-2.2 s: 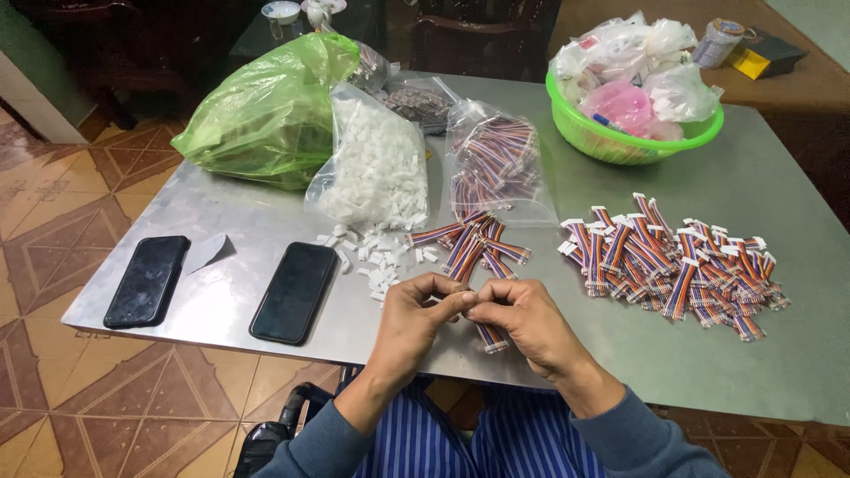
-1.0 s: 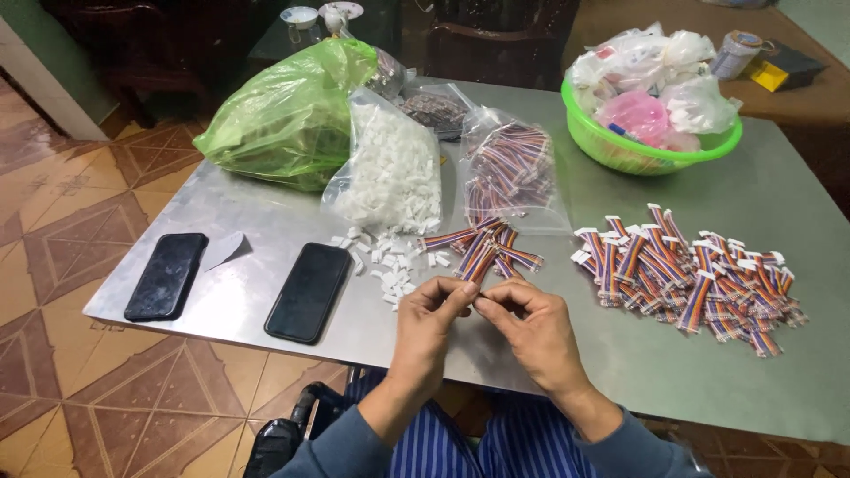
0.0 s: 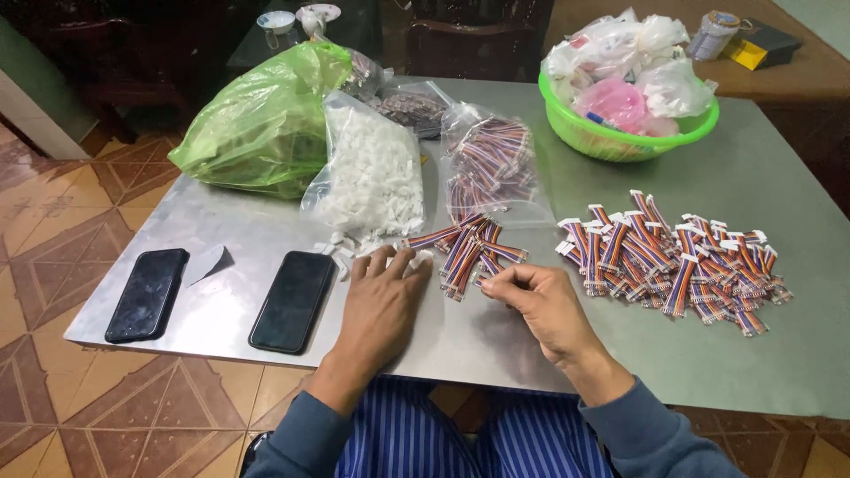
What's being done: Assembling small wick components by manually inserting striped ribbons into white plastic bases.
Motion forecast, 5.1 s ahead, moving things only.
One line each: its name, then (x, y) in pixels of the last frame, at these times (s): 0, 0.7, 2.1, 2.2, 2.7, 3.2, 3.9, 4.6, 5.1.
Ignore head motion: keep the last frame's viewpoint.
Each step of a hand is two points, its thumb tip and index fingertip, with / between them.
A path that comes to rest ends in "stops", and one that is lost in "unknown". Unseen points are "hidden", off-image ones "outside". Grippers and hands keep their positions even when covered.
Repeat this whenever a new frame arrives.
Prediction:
striped ribbon cable: (483, 283) (479, 286) (480, 291) (480, 290) (481, 290) (480, 290) (477, 290) (483, 296) (487, 301)
left hand: (408, 285)/(426, 267) (464, 282)/(463, 266) (461, 286)/(468, 274) (462, 286)/(469, 274) (463, 287)/(470, 276) (463, 285)/(471, 276) (462, 287)/(470, 276) (470, 292)/(474, 281) (479, 298)/(480, 281)
right hand: (478, 287)/(481, 289) (478, 291)/(479, 292) (478, 298)/(476, 302) (478, 298)/(476, 301) (481, 298)/(479, 303) (482, 296)/(478, 304) (476, 295)/(476, 301) (486, 302)/(484, 309) (488, 306)/(490, 307)

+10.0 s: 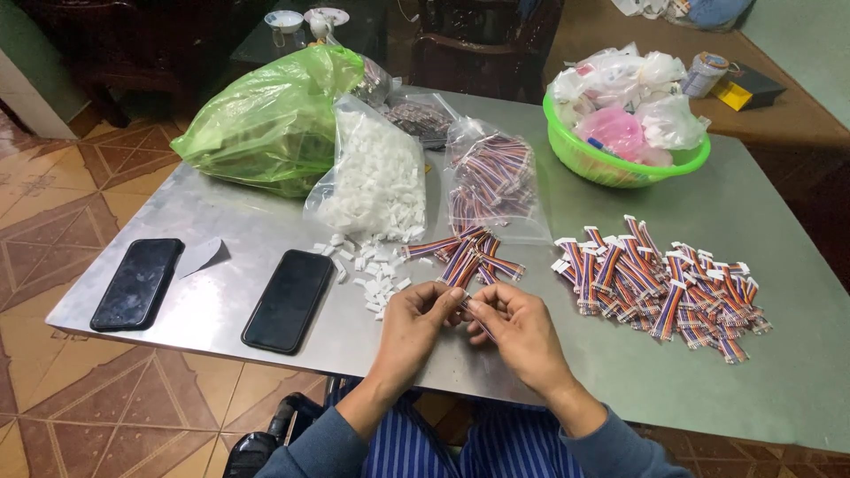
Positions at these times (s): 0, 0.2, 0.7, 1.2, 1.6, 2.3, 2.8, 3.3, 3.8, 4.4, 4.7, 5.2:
striped ribbon cable: (471, 307) (471, 305) (481, 329) (480, 328) (483, 336) (489, 323) (483, 331) stops
left hand: (464, 289)/(467, 301) (464, 292)/(459, 314) (456, 285)/(458, 311) (459, 286)/(456, 311) (457, 284)/(454, 311) (466, 298)/(470, 277) (467, 301)/(467, 284) (469, 303)/(470, 286) (469, 301)/(469, 287) (466, 302)/(476, 284) (473, 304)/(481, 284) (462, 293)/(463, 286)
right hand: (470, 302)/(466, 309) (470, 302)/(468, 315) (470, 301)/(465, 311) (463, 308)/(467, 318) (462, 307)/(463, 318) (474, 301)/(481, 318) (471, 304)/(468, 320) (470, 314)/(479, 298) (471, 309)/(483, 292) (472, 315)/(475, 286) (467, 325)/(478, 285) (465, 314)/(463, 318)

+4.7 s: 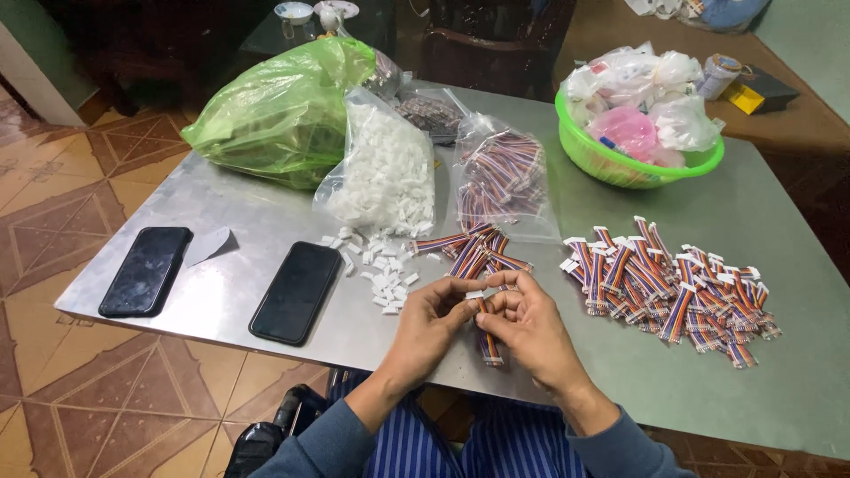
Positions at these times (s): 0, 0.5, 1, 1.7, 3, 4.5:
striped ribbon cable: (487, 337) (487, 333) (490, 341) hidden hidden (576, 295)
small white plastic base: (474, 295) (472, 297) hidden hidden hidden (559, 267)
striped ribbon cable: (511, 262) (511, 262) (511, 262) (509, 259) (512, 243) (482, 307)
left hand: (482, 302)/(490, 282) (471, 290)/(472, 283) (476, 293)/(474, 281) (463, 290)/(468, 285) (481, 308)/(486, 296) (484, 319)/(468, 265)
right hand: (475, 323)/(486, 283) (473, 312)/(471, 316) (467, 320)/(474, 327) (510, 269)/(523, 242) (538, 261)/(527, 258) (474, 304)/(478, 305)

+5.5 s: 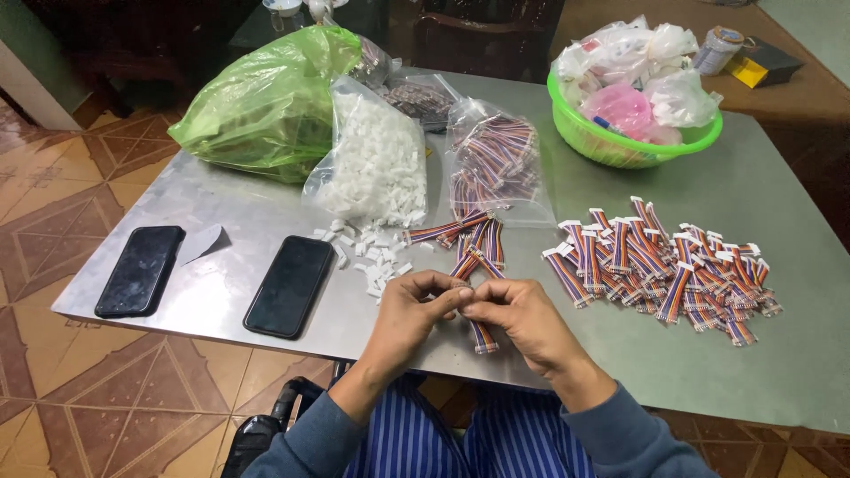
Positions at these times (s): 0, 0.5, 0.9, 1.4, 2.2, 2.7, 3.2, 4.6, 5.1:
striped ribbon cable: (482, 335) (491, 325) (470, 296) (465, 292) (472, 284) (480, 282) (480, 287) stops
left hand: (474, 292)/(468, 287) (473, 286)/(472, 289) (470, 283)/(468, 286) (466, 273)/(466, 280) (408, 271)/(401, 264) (473, 293)/(472, 275) (459, 273)/(468, 259) (472, 279)/(479, 269) (468, 279)/(475, 270)
right hand: (454, 314)/(462, 314) (464, 311)/(471, 312) (460, 300)/(467, 308) (455, 296)/(459, 299) (469, 289)/(471, 291) (476, 288)/(477, 288) (482, 290)/(483, 294) (488, 297)/(483, 302) (480, 291)/(478, 293)

